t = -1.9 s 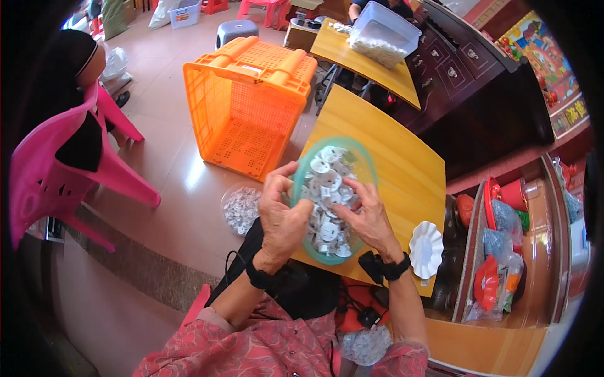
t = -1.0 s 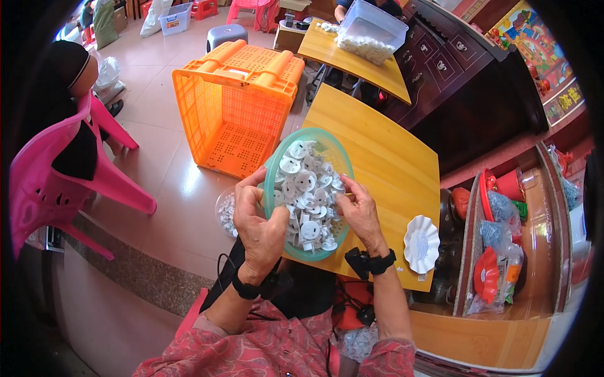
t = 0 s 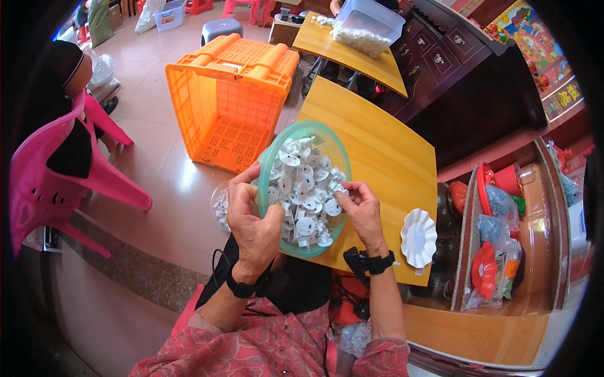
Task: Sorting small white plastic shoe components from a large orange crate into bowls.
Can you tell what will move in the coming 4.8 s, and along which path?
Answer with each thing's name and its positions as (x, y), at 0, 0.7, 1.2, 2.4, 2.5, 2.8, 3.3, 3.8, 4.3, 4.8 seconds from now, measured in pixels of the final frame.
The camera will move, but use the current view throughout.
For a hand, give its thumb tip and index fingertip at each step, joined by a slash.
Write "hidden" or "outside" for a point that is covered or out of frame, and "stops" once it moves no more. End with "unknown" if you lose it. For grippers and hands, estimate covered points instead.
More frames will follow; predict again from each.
small white plastic part: (343, 193) (385, 197) (397, 196) (397, 196) (397, 196) (397, 196) (397, 196) (397, 196) (397, 196) hidden
small white plastic part: hidden (374, 202) (397, 223) stops
small white plastic part: hidden hidden hidden (388, 204) (389, 204) (405, 207) stops
small white plastic part: hidden hidden hidden hidden hidden hidden (336, 190) (338, 192) (386, 205) (396, 196)
right hand: (339, 194)/(342, 187) (378, 198)/(383, 191) (349, 186)/(357, 173) (385, 207)/(392, 198) (387, 207)/(395, 198) (364, 204)/(367, 190) (347, 196)/(340, 176) (344, 200)/(342, 191) (388, 207)/(393, 199) (335, 181)/(330, 163)

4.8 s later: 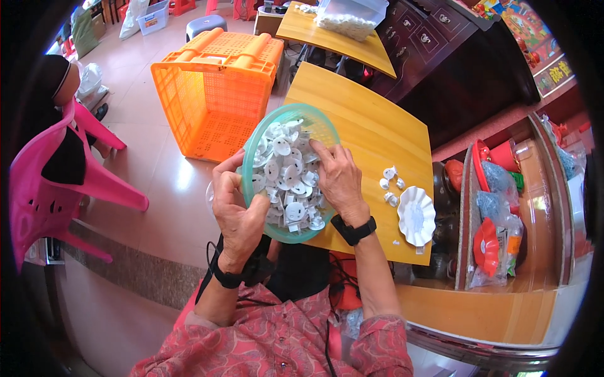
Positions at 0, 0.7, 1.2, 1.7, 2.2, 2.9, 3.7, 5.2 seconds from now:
small white plastic part: hidden (371, 181) (377, 192) (377, 192) (377, 192) (377, 192) (377, 192) hidden
small white plastic part: hidden hidden hidden hidden (328, 167) (378, 176) stops
left hand: (257, 194)/(248, 190) (256, 192)/(249, 187) (261, 191)/(255, 188) (258, 193)/(249, 188) (255, 194)/(247, 190) (254, 193)/(248, 187) (254, 194)/(247, 190) (248, 181)/(245, 159)
right hand: (325, 163)/(319, 144) (371, 185)/(376, 175) (341, 172)/(336, 159) (321, 186)/(315, 167) (333, 176)/(333, 165) (334, 209)/(338, 194) (316, 216)/(318, 205) (236, 108)/(237, 103)

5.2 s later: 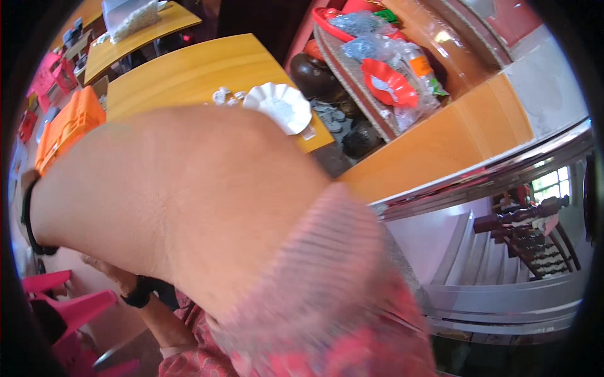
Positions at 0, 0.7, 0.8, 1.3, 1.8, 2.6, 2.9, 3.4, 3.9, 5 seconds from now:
small white plastic part: hidden hidden hidden (151, 197) (150, 200) (205, 109) hidden hidden hidden hidden
small white plastic part: hidden hidden hidden hidden hidden hidden (126, 187) (167, 138) hidden hidden
left hand: (100, 219)/(90, 207) (103, 228)/(95, 233) (104, 225)/(96, 230) (102, 227)/(94, 230) (102, 227)/(94, 232) (101, 226)/(95, 227) (103, 226)/(96, 228) (102, 228)/(95, 232) (102, 228)/(95, 236) (103, 224)/(95, 229)
right hand: (60, 184)/(60, 179) (132, 196)/(133, 175) (141, 209)/(139, 178) (155, 189)/(147, 176) (153, 201)/(147, 190) (201, 117)/(202, 107) (133, 192)/(124, 174) (169, 135)/(169, 130) (138, 154)/(136, 141) (143, 151)/(143, 149)

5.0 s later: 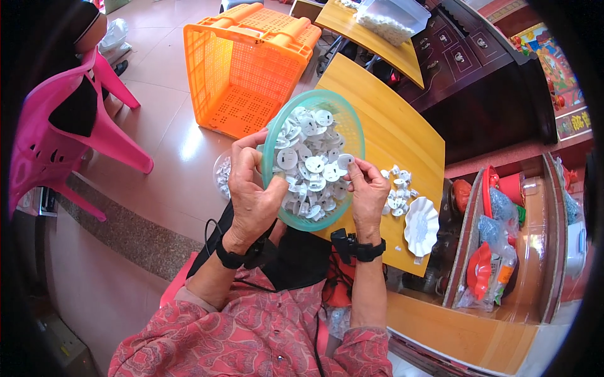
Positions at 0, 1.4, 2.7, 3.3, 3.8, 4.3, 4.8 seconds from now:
small white plastic part: (345, 162) (391, 162) stops
small white plastic part: hidden hidden hidden hidden (343, 190) (342, 183) (389, 176)
right hand: (351, 164)/(350, 160) (317, 170)/(324, 155) (328, 198)/(340, 178) (332, 193)/(338, 169) (346, 184)/(345, 178) (344, 185)/(345, 175) (394, 180)/(395, 181)

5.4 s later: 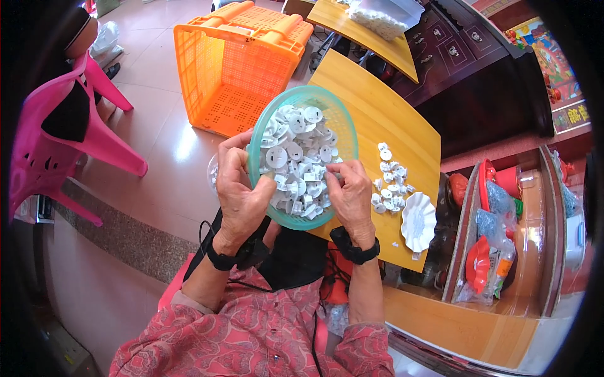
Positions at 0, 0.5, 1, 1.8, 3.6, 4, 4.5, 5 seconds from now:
right hand: (329, 175)/(329, 166) (360, 174)/(363, 171) (356, 185)/(359, 169) (343, 190)/(344, 183) (366, 185)/(372, 179) (310, 206)/(314, 194) (316, 196)/(317, 191) (309, 203)/(315, 193)

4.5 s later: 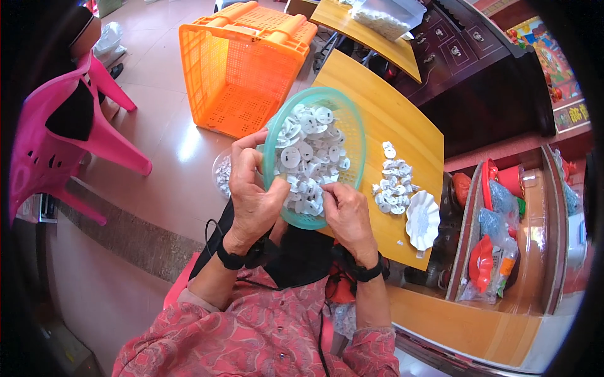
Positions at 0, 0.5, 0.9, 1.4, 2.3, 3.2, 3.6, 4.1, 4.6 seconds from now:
small white plastic part: hidden (317, 192) (330, 192) (371, 184) hidden hidden hidden hidden hidden
small white plastic part: hidden hidden hidden hidden hidden (341, 193) (337, 180) (385, 185) hidden
right hand: (324, 195)/(326, 190) (317, 201)/(324, 191) (325, 198)/(327, 194) (376, 186)/(375, 184) (310, 193)/(313, 181) (346, 180)/(345, 174) (338, 175)/(342, 170) (389, 173)/(390, 173) (346, 190)/(348, 180)

